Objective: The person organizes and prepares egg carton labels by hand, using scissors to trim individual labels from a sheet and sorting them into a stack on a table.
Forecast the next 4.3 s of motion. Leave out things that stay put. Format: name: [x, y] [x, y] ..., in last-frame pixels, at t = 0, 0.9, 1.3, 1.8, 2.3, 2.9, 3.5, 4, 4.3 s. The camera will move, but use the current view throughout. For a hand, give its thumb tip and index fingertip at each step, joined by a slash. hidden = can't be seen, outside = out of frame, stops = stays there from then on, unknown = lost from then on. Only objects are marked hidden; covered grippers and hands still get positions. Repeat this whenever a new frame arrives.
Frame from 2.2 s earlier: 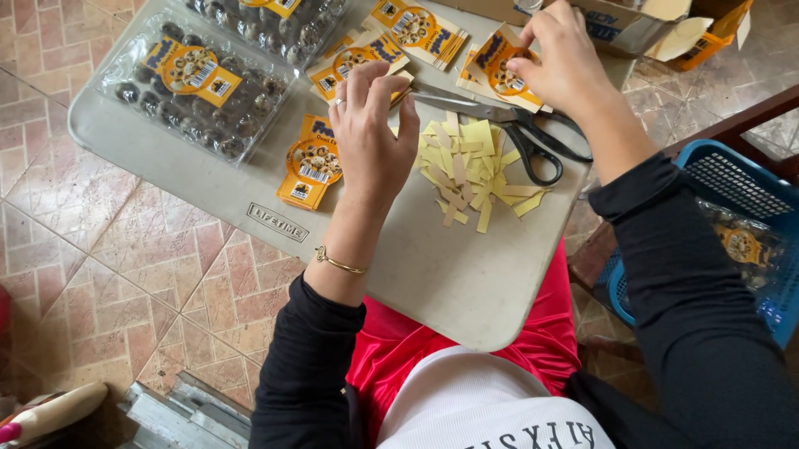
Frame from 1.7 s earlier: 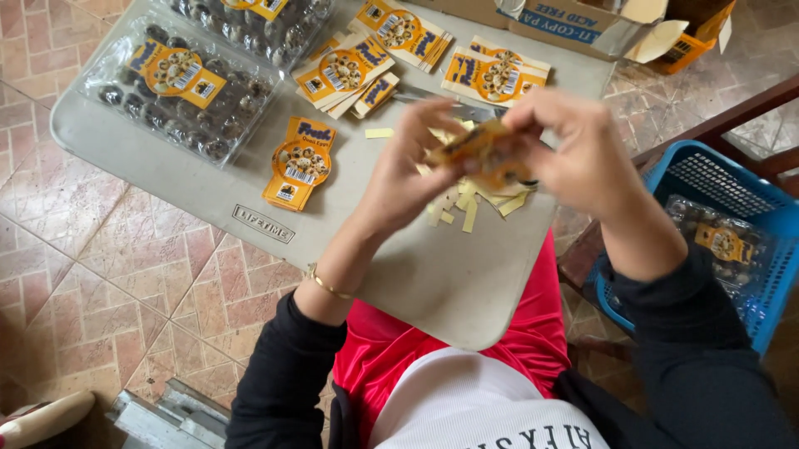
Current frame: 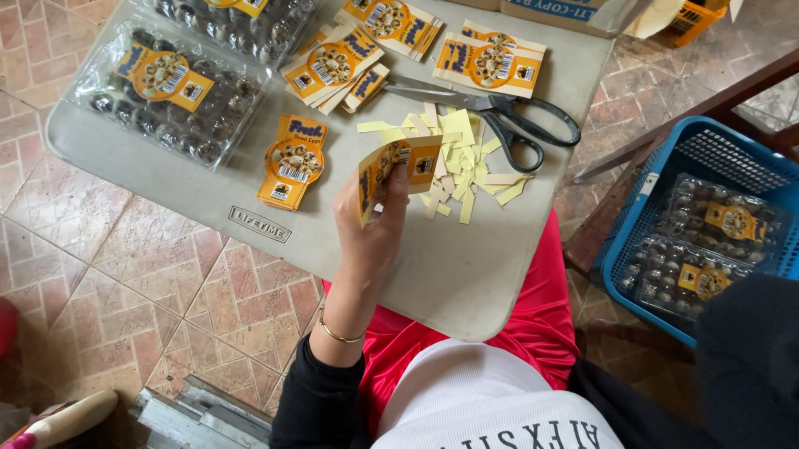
orange quail egg label: [397, 170] [395, 170] [391, 173] [387, 172] [406, 171] [431, 158] [438, 176] [429, 169] [433, 178]
black-handled scissors: [482, 104] [487, 102] [516, 105] [698, 178] [525, 299] [515, 317] [514, 310] [518, 310] [521, 303]
left hand: [399, 168]/[397, 162] [393, 170]/[388, 158] [394, 172]/[378, 174] [395, 176]/[368, 153] [435, 186]/[426, 158] [449, 199]/[442, 200] [465, 210]/[466, 187] [456, 207]/[469, 202] [461, 212]/[472, 207]
right hand: [711, 186]/[702, 180] [526, 140]/[527, 104] [566, 145]/[560, 103] [625, 254]/[644, 204] [523, 359]/[522, 360] [531, 383]/[519, 372] [509, 367]/[521, 360] [524, 368]/[525, 362] [515, 361]/[534, 359]

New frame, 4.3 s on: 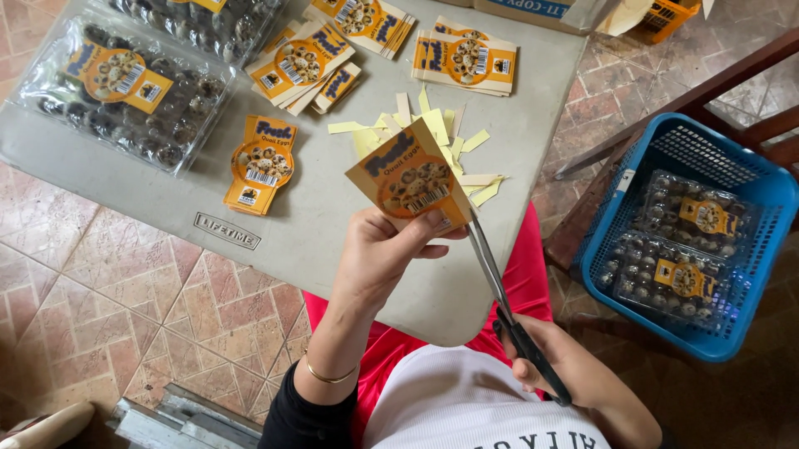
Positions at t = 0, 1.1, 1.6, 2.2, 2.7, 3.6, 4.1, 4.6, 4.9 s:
left hand: [440, 216]/[452, 211] [432, 203]/[445, 205] [431, 204]/[445, 207] [434, 207]/[445, 216] [432, 206]/[445, 211] [431, 209]/[444, 215] [444, 218]/[454, 222] [443, 220]/[435, 247] [440, 222]/[427, 254]
right hand: [498, 364]/[516, 361] [492, 346]/[507, 350] [489, 346]/[507, 352] [491, 349]/[495, 348] [490, 352]/[484, 341] [493, 353]/[485, 343] [486, 356]/[498, 350] [495, 358]/[500, 350] [489, 353]/[500, 352]

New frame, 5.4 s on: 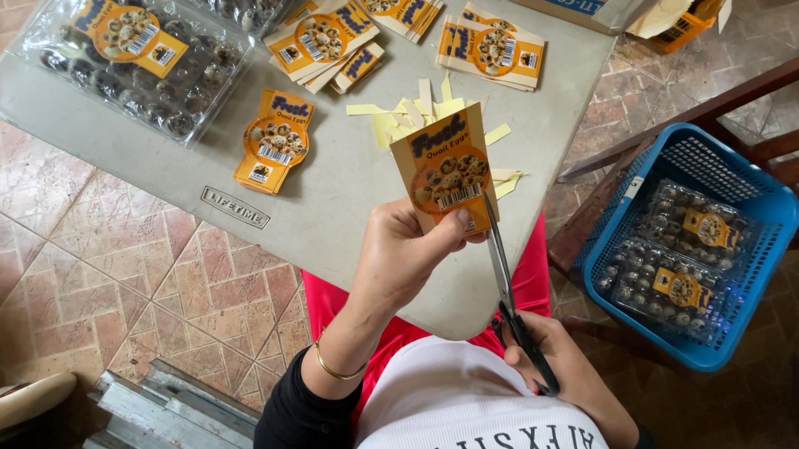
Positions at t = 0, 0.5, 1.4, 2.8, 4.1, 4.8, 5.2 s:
orange quail egg label: [447, 173] [447, 174] [451, 180] [445, 194] [466, 215] [470, 218] [471, 221]
left hand: [465, 215]/[457, 240] [466, 215]/[460, 239] [468, 220]/[424, 251] [451, 200]/[455, 187] [467, 222]/[442, 248] [472, 225]/[439, 262] [475, 227]/[457, 259]
right hand: [496, 353]/[508, 351] [493, 353]/[504, 347] [492, 352]/[510, 350] [500, 358]/[518, 359] [515, 366]/[514, 360] [531, 357]/[520, 360] [530, 356]/[518, 360]

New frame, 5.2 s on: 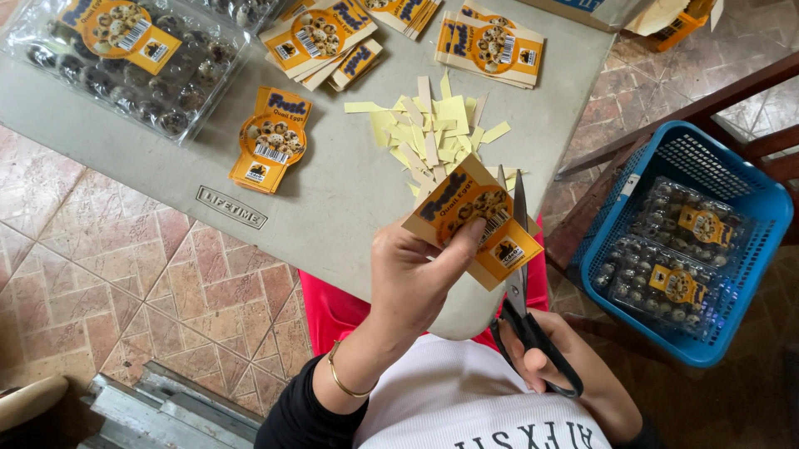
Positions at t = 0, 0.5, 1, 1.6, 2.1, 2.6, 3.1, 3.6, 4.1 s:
left hand: [477, 227]/[460, 260] [478, 229]/[463, 259] [469, 228]/[449, 256] [469, 229]/[443, 258] [476, 227]/[477, 234] [476, 228]/[480, 233] [473, 227]/[473, 240] [471, 227]/[474, 232] [464, 223]/[467, 225]

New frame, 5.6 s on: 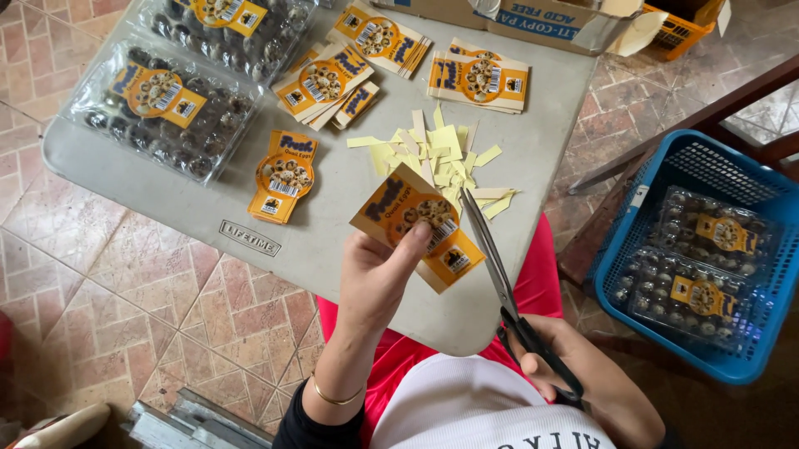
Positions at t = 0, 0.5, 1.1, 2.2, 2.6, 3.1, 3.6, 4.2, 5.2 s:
left hand: [422, 227]/[433, 217] [421, 218]/[389, 199] [435, 228]/[418, 200] [438, 228]/[429, 198] [435, 229]/[428, 197] [435, 228]/[427, 197] [435, 229]/[424, 198] [437, 230]/[425, 199] [429, 239]/[418, 211]
right hand: [511, 361]/[528, 361] [523, 365]/[524, 359] [511, 373]/[513, 365] [517, 364]/[521, 363] [499, 364]/[518, 363] [505, 362]/[517, 362] [507, 362]/[517, 364] [509, 359]/[516, 361] [497, 354]/[515, 363]

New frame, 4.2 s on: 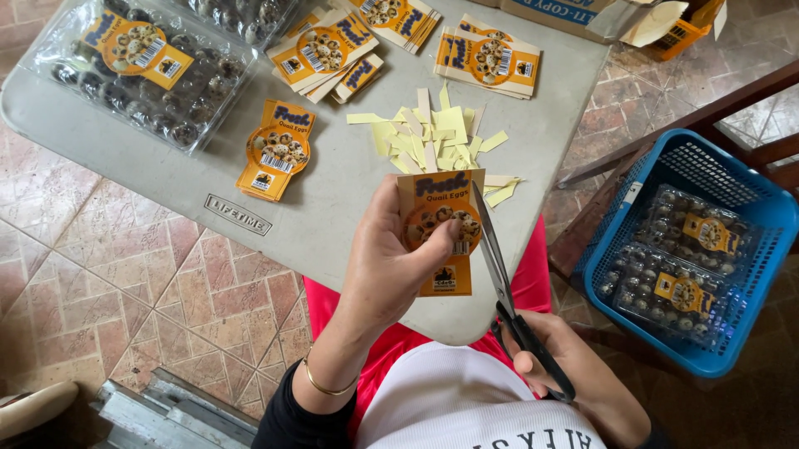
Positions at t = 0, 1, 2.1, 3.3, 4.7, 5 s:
orange quail egg label: [442, 232] [436, 235] [432, 236] [471, 257] stops
left hand: [456, 223]/[443, 189] [447, 232]/[436, 201] [439, 236]/[424, 210] [471, 224]/[477, 223] [468, 226]/[442, 250] [467, 224]/[447, 246]
right hand: [521, 361]/[522, 360] [502, 352]/[519, 362] [510, 368]/[529, 360] [530, 361]/[529, 366] [527, 356]/[518, 355] [524, 354]/[520, 354]

